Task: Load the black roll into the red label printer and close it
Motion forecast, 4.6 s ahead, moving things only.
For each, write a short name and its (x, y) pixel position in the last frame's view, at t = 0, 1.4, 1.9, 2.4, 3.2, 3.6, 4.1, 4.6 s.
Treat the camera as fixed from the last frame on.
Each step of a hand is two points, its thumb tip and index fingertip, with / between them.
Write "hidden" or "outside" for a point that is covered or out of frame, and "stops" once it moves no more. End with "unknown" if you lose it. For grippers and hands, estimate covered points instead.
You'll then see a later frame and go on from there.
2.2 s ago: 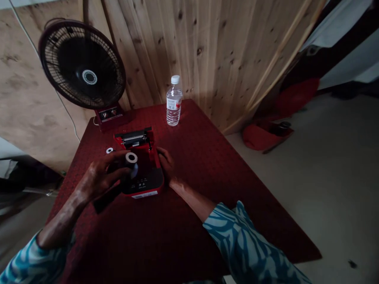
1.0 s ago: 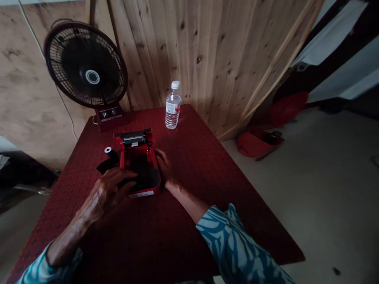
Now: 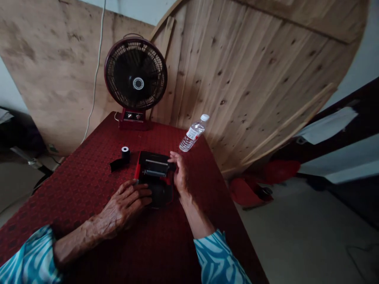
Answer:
black roll with white core: hidden hidden hidden (153, 178) (154, 172) (154, 171) (149, 162) (109, 154)
left hand: (141, 204)/(152, 202) (135, 176)/(136, 171) (136, 179)/(137, 169) (135, 180)/(136, 167) (152, 170)/(157, 172) (151, 176)/(156, 176) (145, 165)/(151, 154) (111, 153)/(109, 148)
right hand: (178, 158)/(168, 158) (171, 170)/(167, 164) unknown

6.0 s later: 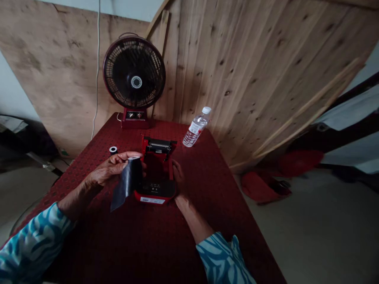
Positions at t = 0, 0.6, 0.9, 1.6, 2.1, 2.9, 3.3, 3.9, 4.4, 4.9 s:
red and black label printer: (156, 174) (155, 170) (156, 165) (156, 170) (153, 173) (154, 172) (155, 171) (157, 175) stops
black roll with white core: (134, 166) (146, 177) (145, 183) (154, 168) (155, 167) (156, 171) stops
left hand: (129, 165)/(143, 157) (153, 177)/(151, 170) (147, 174)/(156, 177) (153, 171)/(160, 162) (153, 167)/(159, 166) (156, 175)/(156, 178) (152, 194)/(157, 192) (151, 199)/(157, 194) (144, 193)/(144, 174) (139, 176)/(138, 165)

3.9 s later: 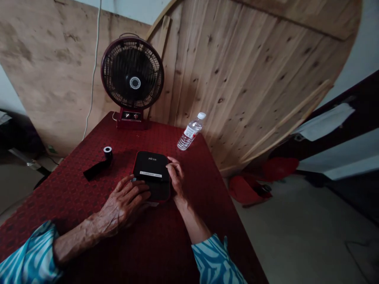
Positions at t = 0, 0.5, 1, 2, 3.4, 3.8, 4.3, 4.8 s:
black roll with white core: (108, 154) (108, 154) (108, 154) (108, 154) (108, 154) (108, 154) (108, 153) (130, 161)
black roll with white core: (151, 173) (151, 173) (151, 173) (151, 173) (123, 140) (125, 149) stops
left hand: (146, 202)/(151, 197) (138, 196)/(139, 176) (134, 178)/(133, 167) (134, 178)/(136, 163) (121, 142)/(121, 134) (123, 149)/(122, 144) (109, 156)/(107, 152) (126, 166)/(126, 157)

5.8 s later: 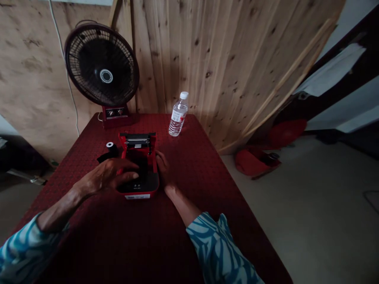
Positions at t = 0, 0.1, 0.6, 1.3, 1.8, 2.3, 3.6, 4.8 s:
black roll with white core: (140, 167) (139, 167) (139, 167) (139, 167) (139, 167) (139, 167) (139, 167) (77, 146)
left hand: (138, 173)/(141, 168) (135, 181)/(138, 174) (134, 183)/(139, 182) (130, 192)/(136, 189) (118, 180)/(128, 171) (118, 173)/(120, 163) (123, 173)/(125, 159) (78, 145)/(79, 139)
right hand: (158, 156)/(153, 151) (158, 156)/(154, 152) (159, 155)/(155, 151) (157, 157)/(155, 162) (158, 159)/(155, 152) stops

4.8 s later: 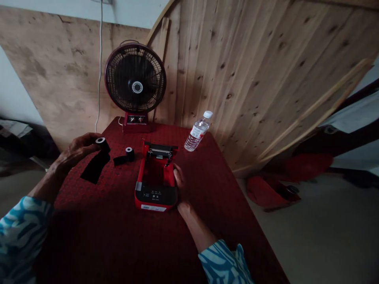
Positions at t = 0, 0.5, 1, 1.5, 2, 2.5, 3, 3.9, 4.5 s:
black roll with white core: (102, 146) (115, 153) stops
black roll with white core: (130, 154) (130, 154) (130, 154) (143, 175) (156, 170) (156, 176) stops
left hand: (104, 145)/(104, 139) (118, 152)/(117, 148) (128, 154)/(129, 149) (141, 179)/(148, 170) (156, 175)/(160, 172) (153, 184)/(156, 180) (152, 183)/(154, 182) (154, 203)/(160, 199) (150, 209)/(158, 201)

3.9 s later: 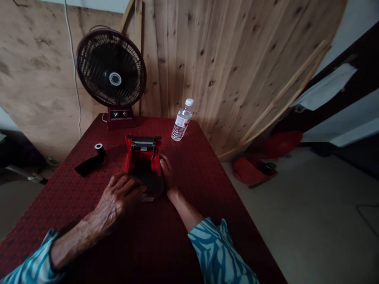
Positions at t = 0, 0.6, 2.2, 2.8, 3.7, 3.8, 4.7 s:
black roll with white core: (143, 168) (143, 168) (143, 168) (143, 168) (143, 166) (135, 162) (116, 152)
left hand: (141, 195)/(147, 190) (137, 202)/(145, 192) (126, 178)/(129, 162) (125, 177)/(127, 161) (138, 170)/(149, 163) (131, 164)/(141, 153) (98, 142)/(98, 141)

